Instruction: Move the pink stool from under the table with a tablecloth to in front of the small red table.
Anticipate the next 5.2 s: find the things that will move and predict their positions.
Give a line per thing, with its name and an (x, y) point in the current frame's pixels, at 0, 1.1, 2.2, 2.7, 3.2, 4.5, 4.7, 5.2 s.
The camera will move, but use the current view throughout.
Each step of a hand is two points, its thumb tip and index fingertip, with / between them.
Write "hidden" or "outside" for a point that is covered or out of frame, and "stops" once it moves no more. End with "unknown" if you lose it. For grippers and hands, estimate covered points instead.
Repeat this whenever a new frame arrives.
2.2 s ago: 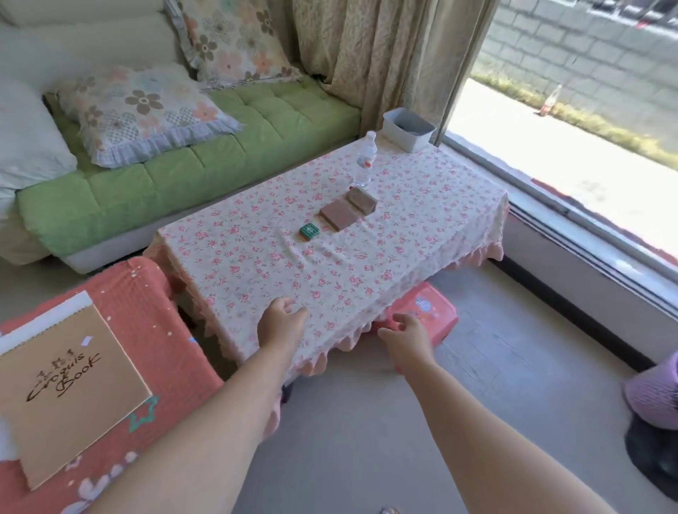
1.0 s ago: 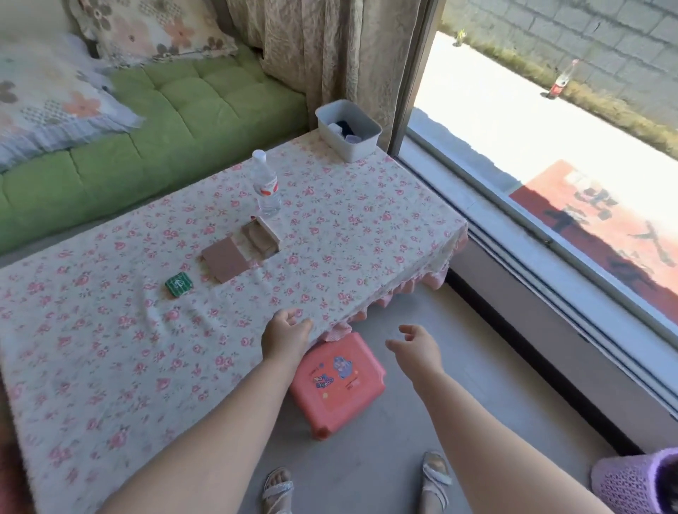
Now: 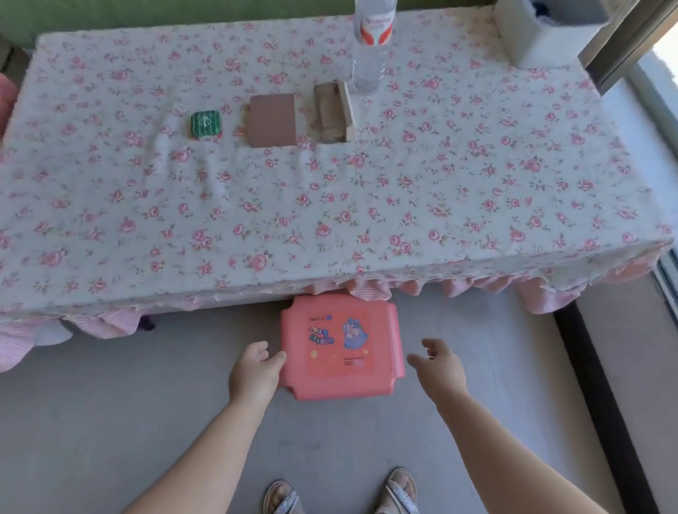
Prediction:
pink plastic stool: (340, 343) (341, 364) (148, 513) outside outside outside outside outside
left hand: (282, 354)/(267, 344) (305, 346)/(294, 350) outside outside unknown
right hand: (412, 359)/(423, 343) (389, 358)/(396, 353) (277, 477)/(298, 444) outside outside outside outside outside

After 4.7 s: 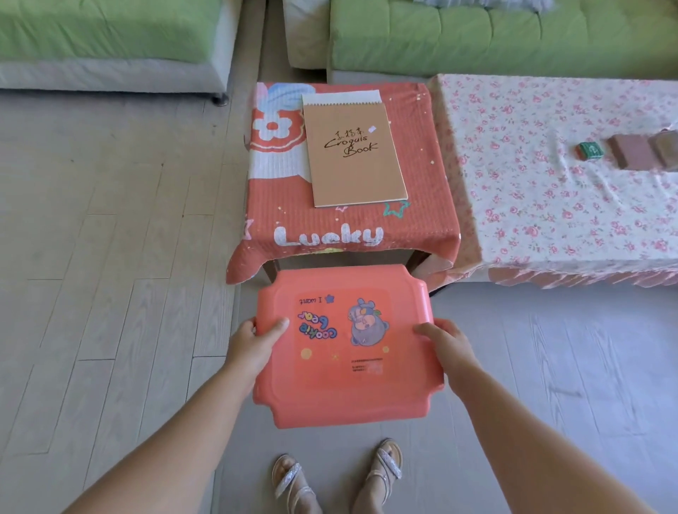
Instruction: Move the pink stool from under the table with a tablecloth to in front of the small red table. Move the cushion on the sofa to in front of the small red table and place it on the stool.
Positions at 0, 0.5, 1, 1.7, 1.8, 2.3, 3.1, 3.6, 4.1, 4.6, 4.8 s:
pink plastic stool: (344, 342) (344, 341) (351, 355) (351, 366) (350, 366) (346, 372) (346, 372) (346, 372) hidden hidden hidden
left hand: (287, 316)/(275, 319) (309, 322)/(298, 326) (320, 341)/(310, 343) (323, 354)/(310, 351) (320, 355)/(311, 352) (330, 346)/(310, 336) (407, 205)/(363, 173) (280, 52)/(244, 13) outside outside outside
right hand: (417, 328)/(421, 322) (388, 328)/(394, 326) (387, 343)/(394, 339) (387, 354)/(391, 350) (386, 352)/(391, 349) (384, 354)/(397, 346) (513, 226)/(525, 210) (470, 80)/(500, 64) outside outside outside

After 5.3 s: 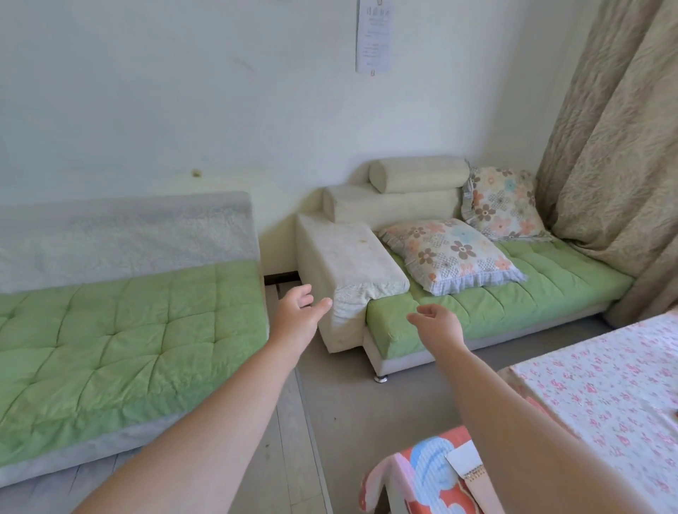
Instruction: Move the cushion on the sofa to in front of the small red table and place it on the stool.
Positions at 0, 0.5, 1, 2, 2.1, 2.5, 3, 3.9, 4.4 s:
left hand: (329, 299)/(310, 284) (314, 229)/(306, 223) (367, 197)/(360, 196) (457, 192)/(450, 196) (460, 195)/(454, 198) (466, 196)/(455, 202) (446, 204)/(436, 209) (413, 235)/(409, 249) (413, 240)/(419, 244)
right hand: (412, 313)/(418, 304) (376, 249)/(385, 249) (407, 214)/(413, 214) (497, 211)/(502, 216) (504, 211)/(508, 215) (513, 203)/(514, 206) (499, 207)/(501, 210) (481, 233)/(481, 240) (479, 233)/(473, 245)

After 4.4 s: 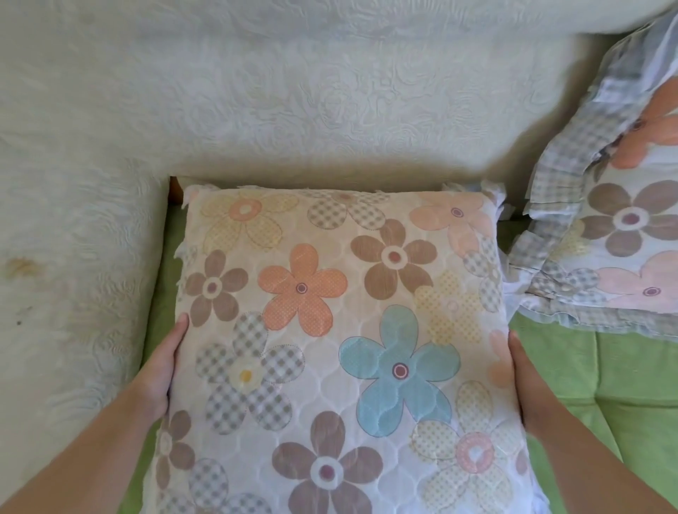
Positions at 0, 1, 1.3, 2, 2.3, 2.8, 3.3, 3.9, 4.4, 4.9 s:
floral ruffled cushion: (341, 382) (396, 462) outside hidden hidden hidden hidden hidden hidden hidden
left hand: (193, 317)/(224, 326) (132, 326)/(193, 287) unknown
right hand: (504, 328)/(462, 340) outside unknown

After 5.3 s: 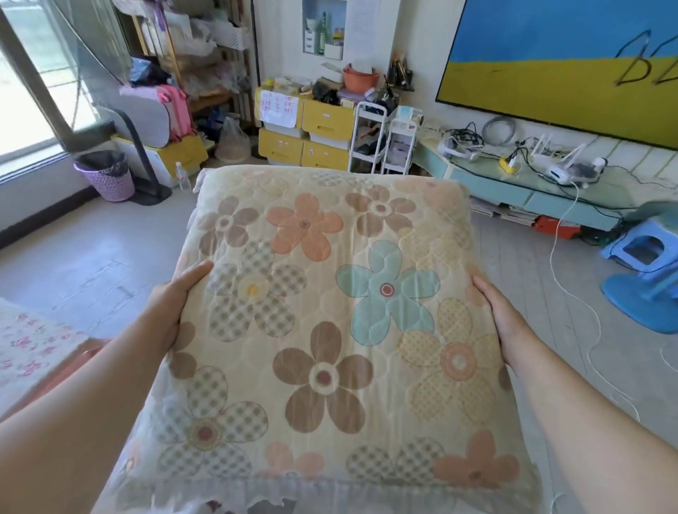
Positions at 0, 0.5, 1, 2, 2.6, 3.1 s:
floral ruffled cushion: (326, 320) (313, 240) (280, 183) (213, 192) (211, 206) (230, 246)
left hand: (212, 263)/(216, 274) (221, 209)/(223, 220) (199, 162)/(197, 176) (175, 211)/(167, 237) (236, 219)/(239, 258) (265, 271)/(269, 287)
right hand: (473, 277)/(452, 285) (399, 191)/(392, 205) (339, 139)/(332, 157) (196, 138)/(192, 156) (143, 163)/(144, 193) (161, 223)/(168, 239)

